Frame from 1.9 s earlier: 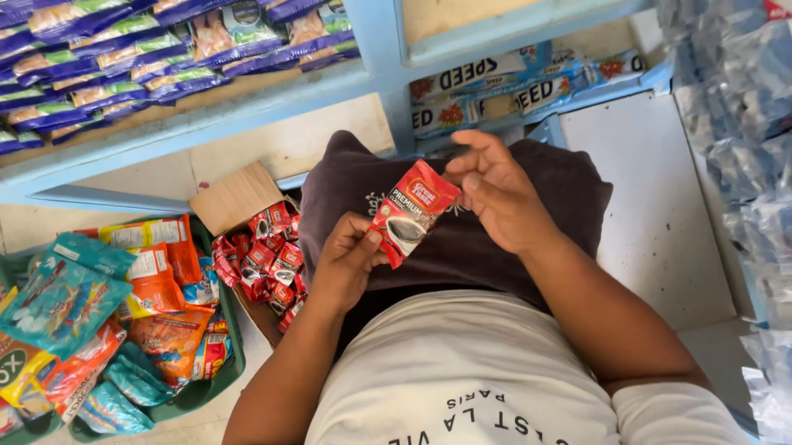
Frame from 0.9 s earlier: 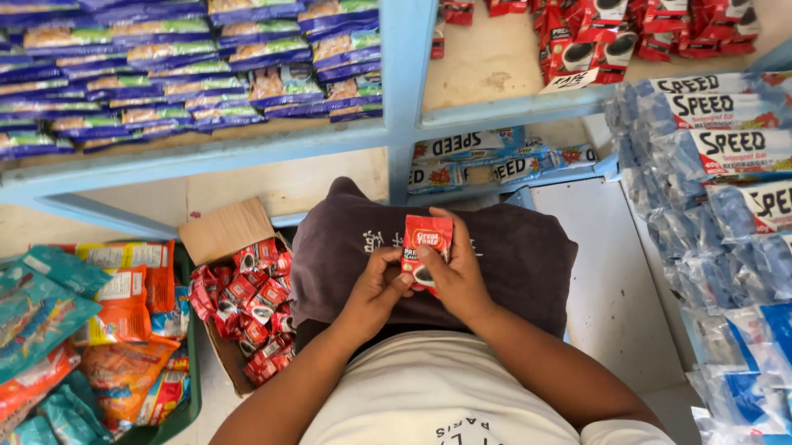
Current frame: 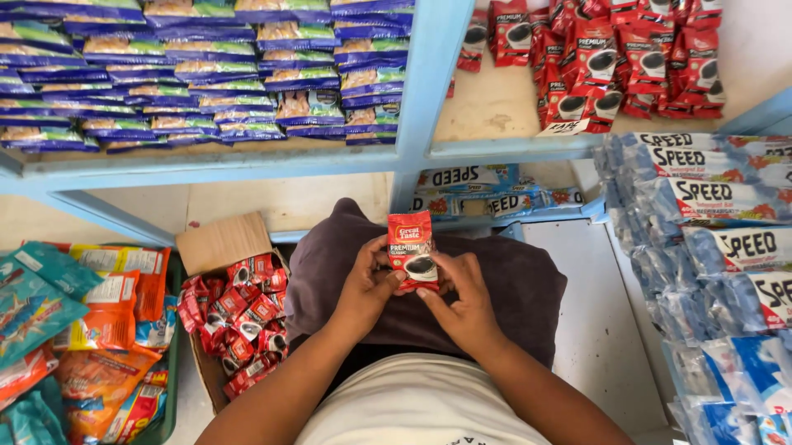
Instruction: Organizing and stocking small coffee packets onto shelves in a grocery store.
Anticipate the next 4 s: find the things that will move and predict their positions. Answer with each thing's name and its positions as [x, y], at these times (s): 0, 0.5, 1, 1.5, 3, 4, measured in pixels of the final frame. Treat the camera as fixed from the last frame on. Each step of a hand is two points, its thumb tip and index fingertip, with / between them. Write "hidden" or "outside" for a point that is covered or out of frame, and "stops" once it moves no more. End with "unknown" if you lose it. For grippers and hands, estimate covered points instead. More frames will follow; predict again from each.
red Great Taste coffee packet: [412, 251] [476, 184] [507, 81] [488, 63] [497, 11] [470, 19]
left hand: [403, 275]/[393, 238] [448, 222]/[437, 183] [469, 181]/[472, 131] [484, 170]/[498, 136] [491, 115]/[483, 71] [481, 97]/[480, 83]
right hand: [426, 289]/[439, 249] [474, 221]/[483, 213] [495, 136]/[499, 140] [483, 108]/[487, 113] [492, 55]/[482, 55] [483, 52]/[479, 42]

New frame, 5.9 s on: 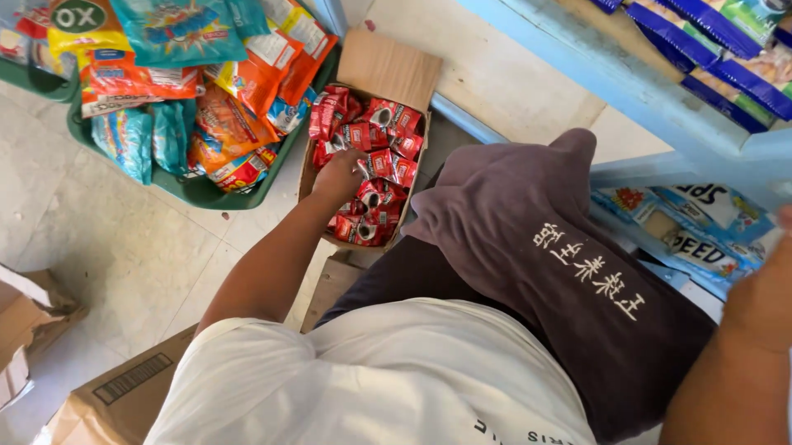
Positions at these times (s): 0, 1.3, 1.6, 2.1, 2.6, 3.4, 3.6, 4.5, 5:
red Great Taste coffee packet: hidden [523, 186] [661, 271] [730, 314] [694, 293] [692, 286] [661, 287] [673, 290] [689, 269]
left hand: [359, 171]/[364, 156] [501, 170]/[495, 166] [623, 233]/[627, 231] [703, 325]/[734, 284] [670, 313]/[690, 263] [651, 279]/[665, 262] [637, 273]/[637, 266] [638, 294]/[668, 264] [643, 265]/[662, 245]
right hand: [779, 235]/outside [524, 274]/[605, 219] [656, 289]/[687, 260] [752, 325]/[754, 302] [733, 308]/[711, 283] [680, 286]/[715, 277] [711, 292]/[709, 290] [722, 291]/[718, 294] [664, 285]/[682, 274]

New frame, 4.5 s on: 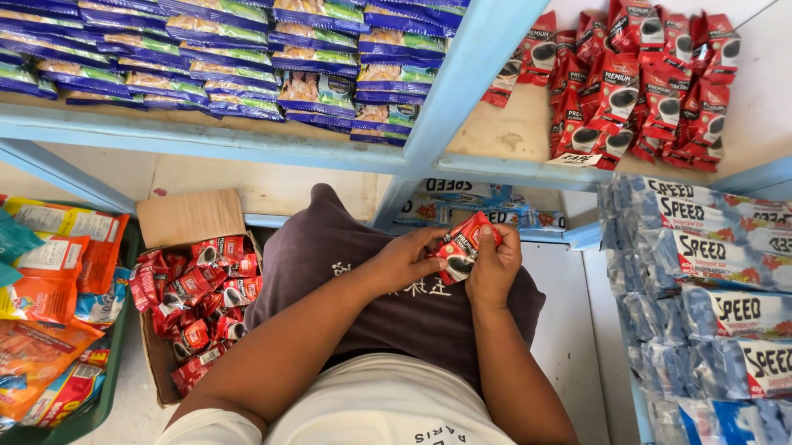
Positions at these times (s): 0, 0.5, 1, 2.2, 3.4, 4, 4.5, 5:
red Great Taste coffee packet: [464, 247] [461, 229] [466, 217] [554, 61] [557, 43] [543, 49] stops
left hand: [444, 265]/[449, 233] [436, 244]/[440, 224] [444, 241]/[442, 211] [528, 94]/[531, 71] [519, 95]/[530, 75] [515, 89]/[521, 64] [511, 90]/[517, 72] [513, 95]/[524, 86]
right hand: [488, 229]/[489, 232] [455, 248]/[462, 234] [471, 250]/[487, 242] [558, 92]/[542, 83] [564, 68]/[542, 77] [563, 73]/[540, 64] [557, 74]/[533, 66] [552, 82]/[526, 77]

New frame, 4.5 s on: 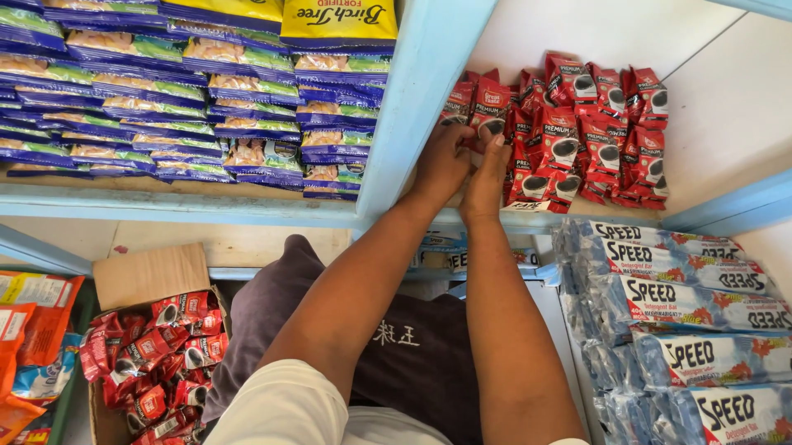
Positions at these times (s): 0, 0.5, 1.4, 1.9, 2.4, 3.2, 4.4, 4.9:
red Great Taste coffee packet: hidden hidden hidden hidden [153, 306] [371, 336] [448, 342] [402, 291]
left hand: [465, 150]/[469, 133] [465, 158]/[474, 150] [182, 294]/[185, 281] [186, 335]/[186, 313] [184, 325]/[185, 314] [347, 346]/[355, 322] [400, 361]/[409, 363] [373, 322]/[375, 327]

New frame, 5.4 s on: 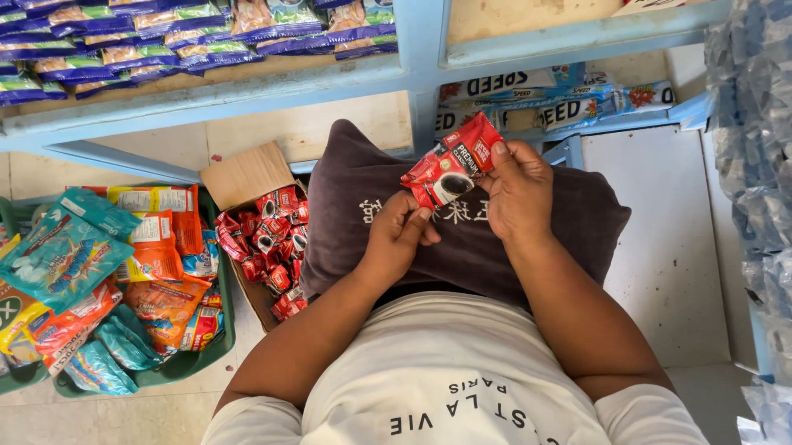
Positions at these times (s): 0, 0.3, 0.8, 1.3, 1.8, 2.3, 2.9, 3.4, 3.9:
red Great Taste coffee packet: [453, 166] [510, 152] [461, 192] [464, 197] [449, 226] [455, 170] [509, 82] [488, 8] outside
left hand: [427, 211]/[431, 211] [420, 220]/[422, 206] [424, 219]/[423, 206] [426, 227]/[423, 225] [425, 238]/[423, 203] [431, 195]/[425, 161] [471, 142]/[471, 72] [486, 147]/[500, 85] [490, 145]/[503, 103]
right hand: [500, 146]/[494, 151] [555, 131]/[550, 136] [500, 161]/[489, 151] [492, 162]/[490, 169] [451, 211]/[457, 180] [462, 210]/[480, 180] [513, 121]/[542, 93] [500, 43]/[523, 5] [480, 16]/outside

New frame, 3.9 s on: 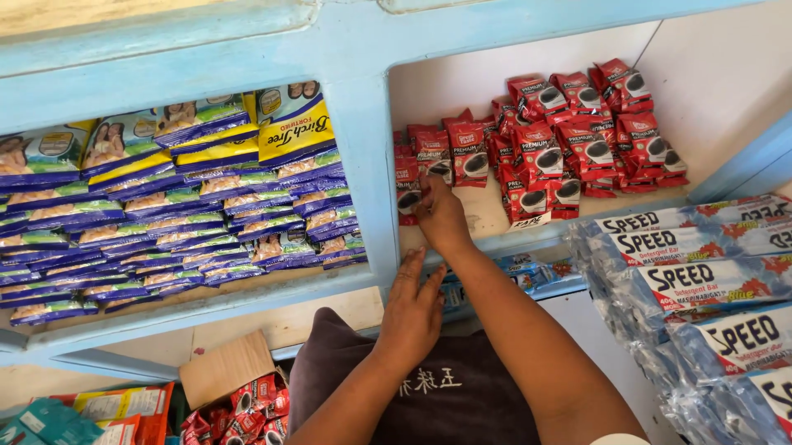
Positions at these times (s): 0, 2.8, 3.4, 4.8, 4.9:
red Great Taste coffee packet: hidden hidden [261, 381] [416, 409] [407, 404]
left hand: [438, 296]/[442, 266] [250, 398]/[250, 381] [246, 407]/[250, 403] [379, 408]/[378, 404] [371, 397]/[369, 398]
right hand: [418, 207]/[423, 184] [477, 271]/[473, 267] [379, 375]/[369, 360] [442, 381]/[419, 392] [454, 383]/[428, 371]

